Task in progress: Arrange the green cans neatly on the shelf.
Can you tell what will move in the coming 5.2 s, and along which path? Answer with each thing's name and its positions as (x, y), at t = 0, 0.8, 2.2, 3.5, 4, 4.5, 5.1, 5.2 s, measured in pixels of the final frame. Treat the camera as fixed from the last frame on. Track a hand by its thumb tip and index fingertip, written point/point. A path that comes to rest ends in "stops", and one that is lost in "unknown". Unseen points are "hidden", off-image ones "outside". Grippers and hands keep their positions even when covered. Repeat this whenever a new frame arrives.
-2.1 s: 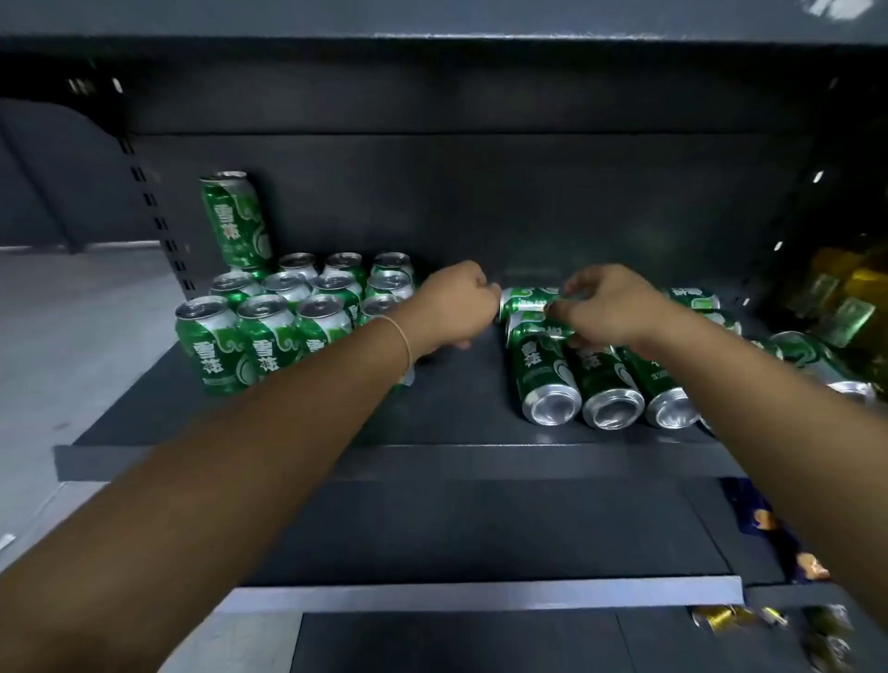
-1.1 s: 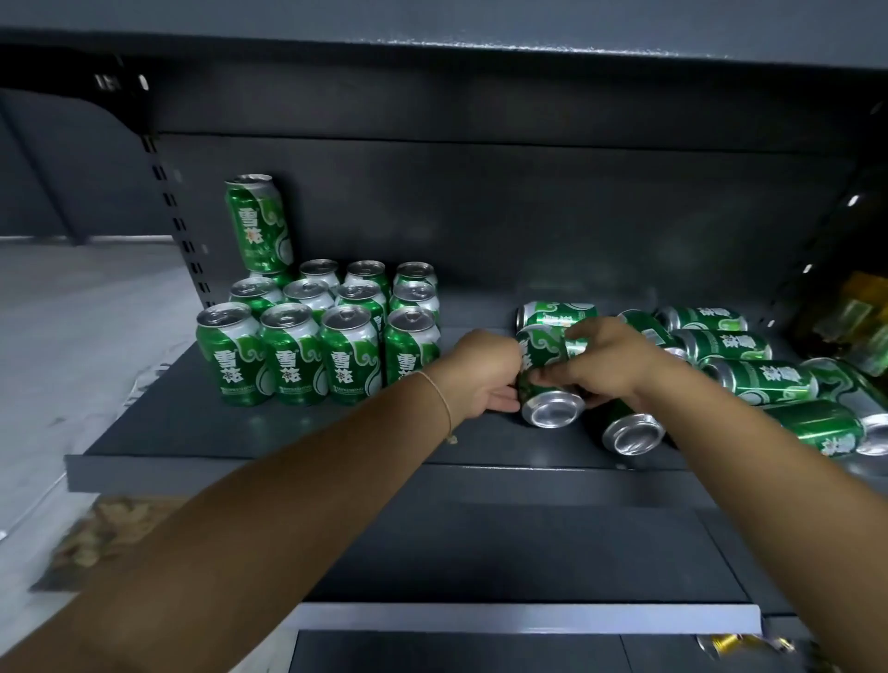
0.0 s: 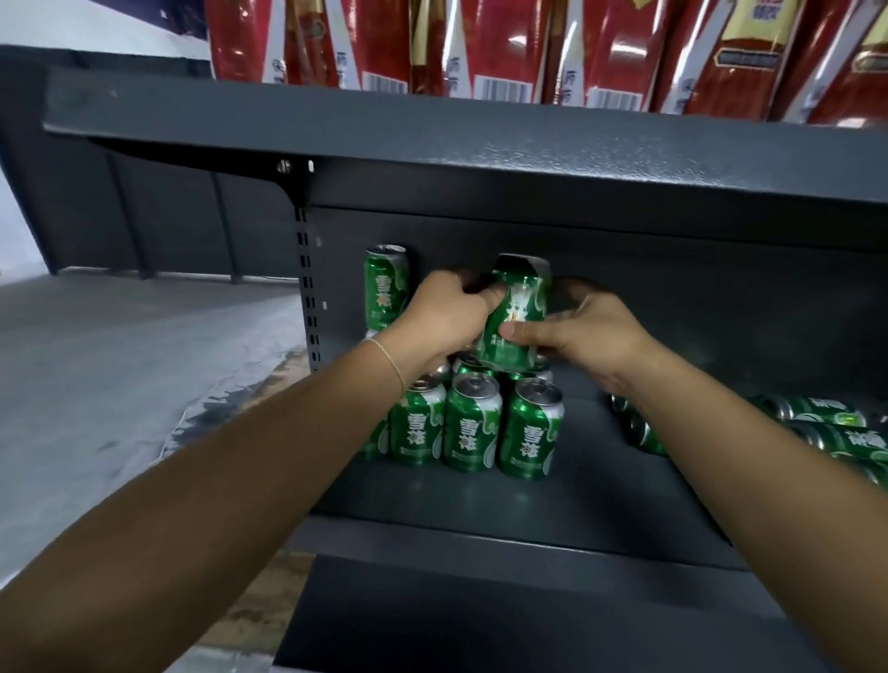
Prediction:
green beer can: (513, 314) (443, 288) (432, 293) stops
green beer can: (743, 506) (743, 506) (743, 506) (743, 506) (741, 504) (712, 461) (593, 332) (569, 323)
left hand: (508, 284)/(493, 283) (378, 342)/(399, 316) (392, 373)/(398, 358) (647, 402)/(643, 386) (670, 459)/(679, 452) (662, 443)/(678, 445) (534, 350)/(545, 337) (508, 344)/(520, 330)
right hand: (503, 336)/(530, 300) (425, 311)/(452, 282) (423, 306)/(448, 284) (708, 414)/(720, 422) (709, 487)/(746, 461) (702, 453)/(719, 436) (585, 337)/(615, 320) (553, 333)/(578, 313)

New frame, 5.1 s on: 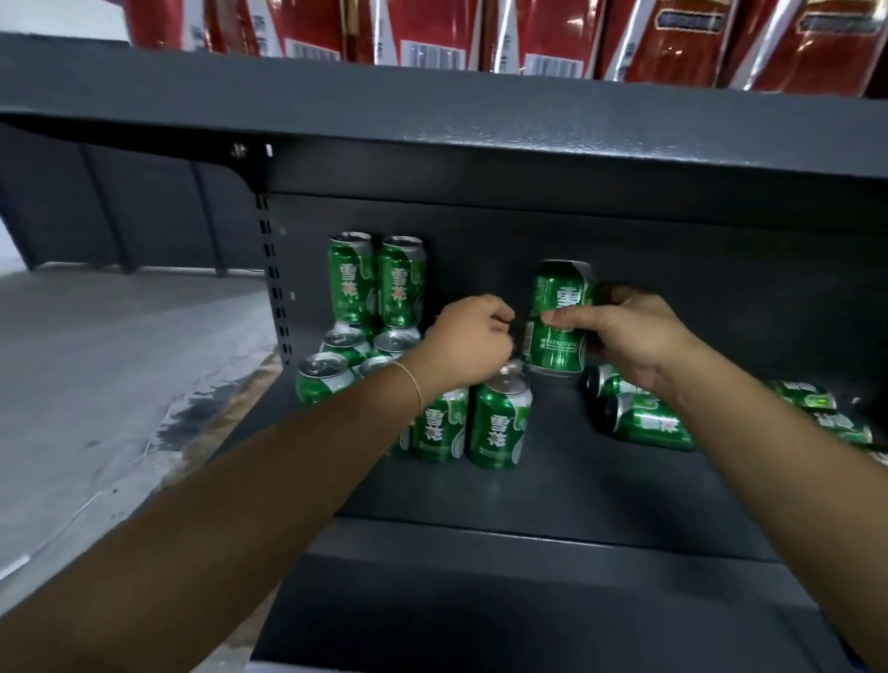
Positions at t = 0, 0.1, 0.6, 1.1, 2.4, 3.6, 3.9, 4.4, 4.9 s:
green beer can: (558, 318) (532, 308) (465, 285) (457, 284) (450, 284) stops
green beer can: (652, 422) (652, 422) (652, 422) (652, 422) (652, 422) (652, 422) (652, 422) (642, 419) (637, 404)
left hand: (497, 337)/(510, 323) (471, 331)/(485, 317) (420, 343)/(422, 336) (439, 353)/(430, 349) (438, 355)/(429, 352) (564, 346)/(551, 332) (617, 385)/(615, 367) (616, 423)/(620, 404) (608, 403)/(614, 383)
right hand: (547, 323)/(577, 304) (513, 318)/(542, 298) (441, 298)/(472, 271) (439, 289)/(481, 267) (429, 290)/(473, 262) (610, 306)/(614, 303) (668, 377)/(672, 364) (657, 437)/(653, 391) (628, 434)/(637, 402)

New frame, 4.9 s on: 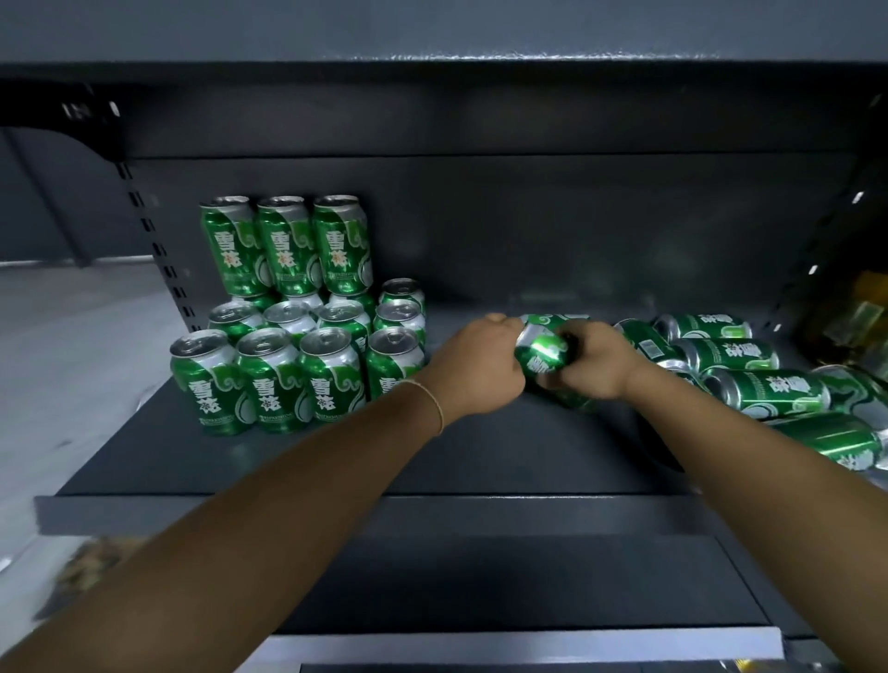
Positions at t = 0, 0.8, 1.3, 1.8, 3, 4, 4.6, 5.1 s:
green beer can: (545, 352) (439, 260) (407, 236) (396, 244) stops
green beer can: (558, 322) (558, 322) (558, 322) hidden hidden (554, 337) (541, 343) (500, 298)
left hand: (501, 354)/(513, 334) (372, 310)/(378, 299) (378, 318)/(371, 317) (381, 317)/(366, 308) (379, 319)/(368, 306) (499, 353)/(506, 333) (498, 386)/(496, 371) (449, 320)/(447, 297)
right hand: (535, 384)/(549, 351) (413, 268)/(438, 254) (388, 240)/(415, 232) (379, 248)/(401, 235) (385, 259)/(420, 236) (564, 344)/(560, 311) (540, 363)/(549, 322) (480, 310)/(494, 295)

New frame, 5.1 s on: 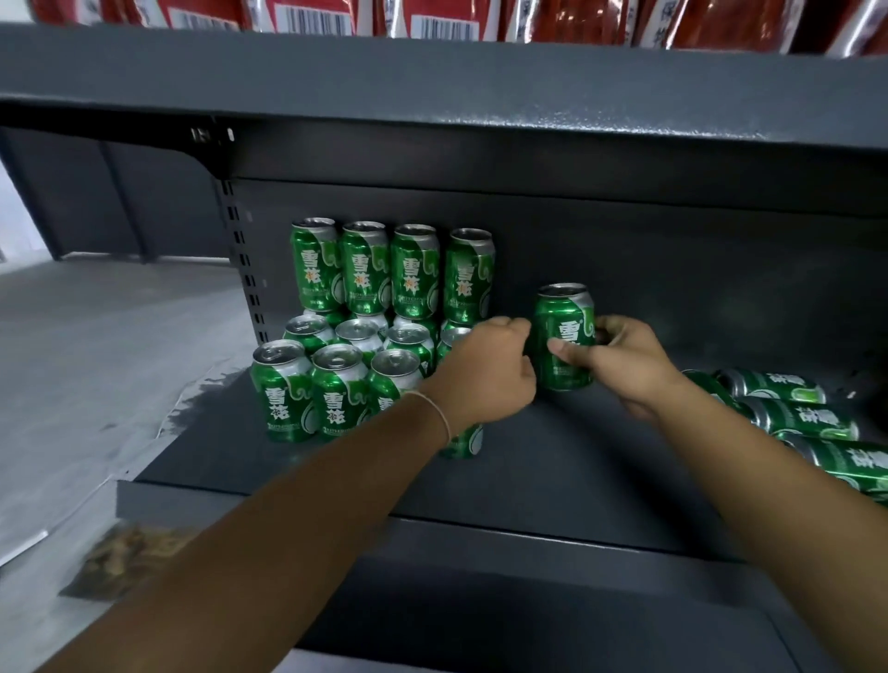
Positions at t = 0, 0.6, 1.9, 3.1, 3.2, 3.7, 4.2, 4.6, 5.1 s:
green beer can: (563, 336) (419, 296) (293, 280) stops
green beer can: hidden hidden hidden hidden hidden hidden hidden (705, 482) (737, 483)
left hand: (520, 355)/(517, 331) (434, 342)/(415, 304) (315, 310)/(298, 290) (315, 310)/(302, 285) (315, 309)/(302, 286) (305, 311)/(292, 293) (301, 304)/(315, 269) (466, 331)/(487, 304) (631, 408)/(649, 388)
right hand: (548, 347)/(562, 333) (412, 306)/(428, 296) (304, 411)/(285, 411) (308, 428)/(288, 429) (309, 429)/(288, 430) (308, 425)/(287, 426) (362, 366)/(343, 371) (528, 355)/(518, 358) (709, 430)/(715, 416)

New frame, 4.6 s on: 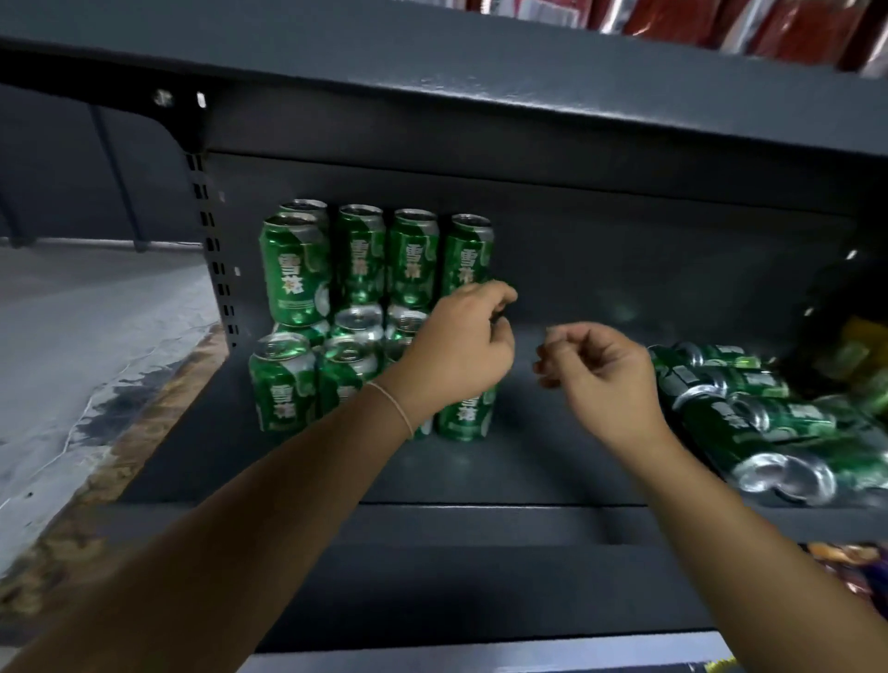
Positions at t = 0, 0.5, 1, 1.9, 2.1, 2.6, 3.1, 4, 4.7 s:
green beer can: (731, 444) (735, 442) (738, 441) (697, 408) (675, 383) (604, 322) (480, 282) (361, 268) (356, 275)
left hand: (498, 319)/(512, 292) (639, 384)/(649, 365) (671, 418)/(675, 397) (645, 436)/(631, 404) (642, 434)/(650, 418) (603, 383)/(579, 332) (492, 347)/(473, 289) (341, 347)/(339, 344) (339, 374)/(346, 348)
right hand: (555, 340)/(548, 343) (698, 399)/(700, 387) (709, 428)/(743, 410) (671, 396)/(694, 362) (647, 378)/(676, 343) (591, 314)/(616, 285) (474, 295)/(483, 271) (343, 280)/(409, 244) (342, 286)/(396, 253)

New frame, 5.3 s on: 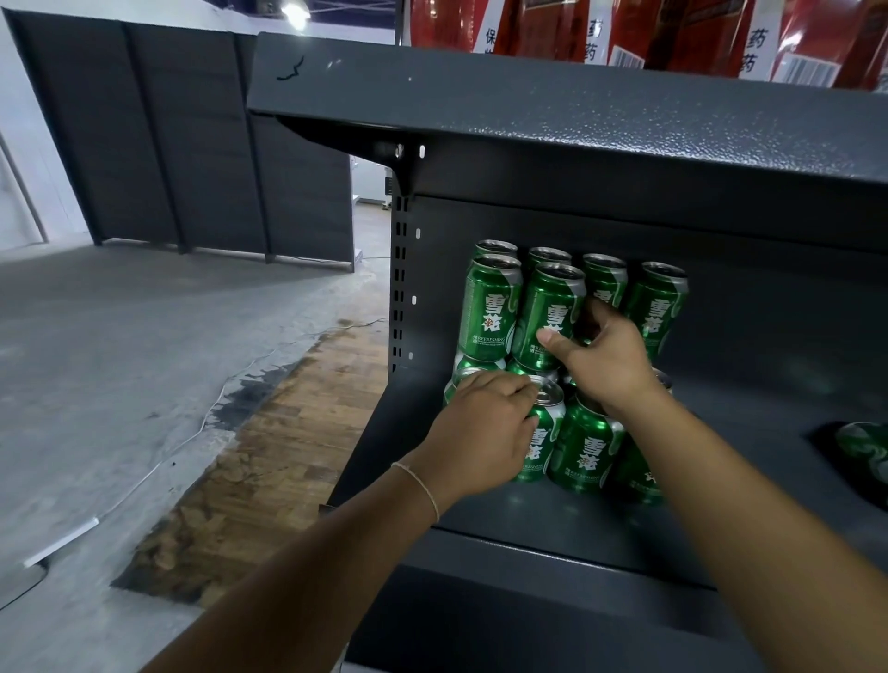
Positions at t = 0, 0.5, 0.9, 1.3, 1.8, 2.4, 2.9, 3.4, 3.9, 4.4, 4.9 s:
green beer can: outside outside outside outside outside outside outside outside outside (737, 381) (640, 348)
left hand: (533, 416)/(530, 382) (593, 394)/(581, 374) (745, 413)/(739, 387) outside outside outside outside outside outside (768, 407)/(775, 406) (648, 375)/(633, 360)
right hand: (541, 327)/(590, 294) (612, 325)/(626, 304) (783, 368)/(790, 350) outside outside outside outside outside outside (817, 395)/(777, 364) (662, 361)/(660, 327)

